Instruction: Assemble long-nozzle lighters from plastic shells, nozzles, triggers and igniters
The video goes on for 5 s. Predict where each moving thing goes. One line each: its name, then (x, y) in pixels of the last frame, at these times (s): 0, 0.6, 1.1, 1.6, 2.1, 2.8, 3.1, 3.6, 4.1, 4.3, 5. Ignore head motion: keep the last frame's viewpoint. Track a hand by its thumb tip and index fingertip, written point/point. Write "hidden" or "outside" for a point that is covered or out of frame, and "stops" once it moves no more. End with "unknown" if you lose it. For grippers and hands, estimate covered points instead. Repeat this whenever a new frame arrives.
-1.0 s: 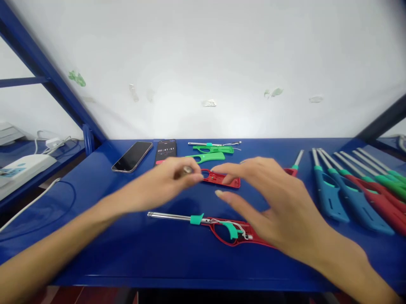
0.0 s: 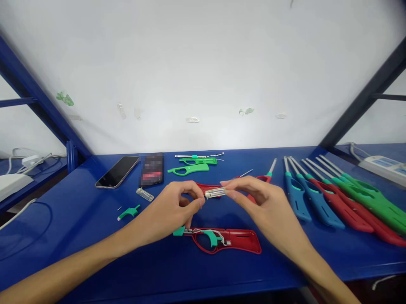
small clear plastic lighter fuel tank: (215, 193) (211, 196) (212, 193) (212, 194) (211, 196) (210, 198) (212, 202) (212, 202) (212, 208) (211, 210) (210, 212)
left hand: (208, 200)/(203, 207) (202, 196)/(201, 199) (198, 189)/(191, 199) (198, 191)/(201, 192) (202, 195)/(201, 197) (202, 197)/(202, 197) (204, 203)/(202, 204) (202, 202)/(199, 205) (197, 209)/(174, 215) (195, 210)/(173, 222) (189, 215)/(168, 232)
right hand: (228, 191)/(226, 190) (223, 196)/(221, 194) (224, 196)/(224, 194) (224, 195)/(224, 194) (225, 195)/(221, 192) (223, 197)/(217, 198) (217, 204)/(212, 198) (219, 203)/(212, 197) (218, 205)/(210, 203) (217, 207)/(209, 206) (217, 206)/(207, 208)

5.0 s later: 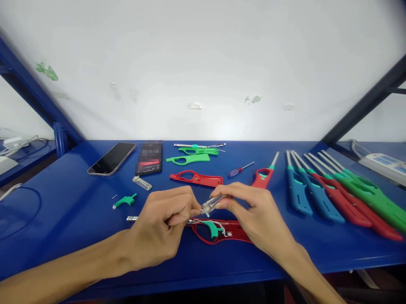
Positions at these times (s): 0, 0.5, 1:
small clear plastic lighter fuel tank: (213, 203) (215, 198) (251, 217)
left hand: (190, 206)/(168, 223) (198, 199)/(194, 212) (207, 211)/(215, 215)
right hand: (219, 197)/(209, 199) (221, 191)/(216, 197) (256, 202)/(270, 231)

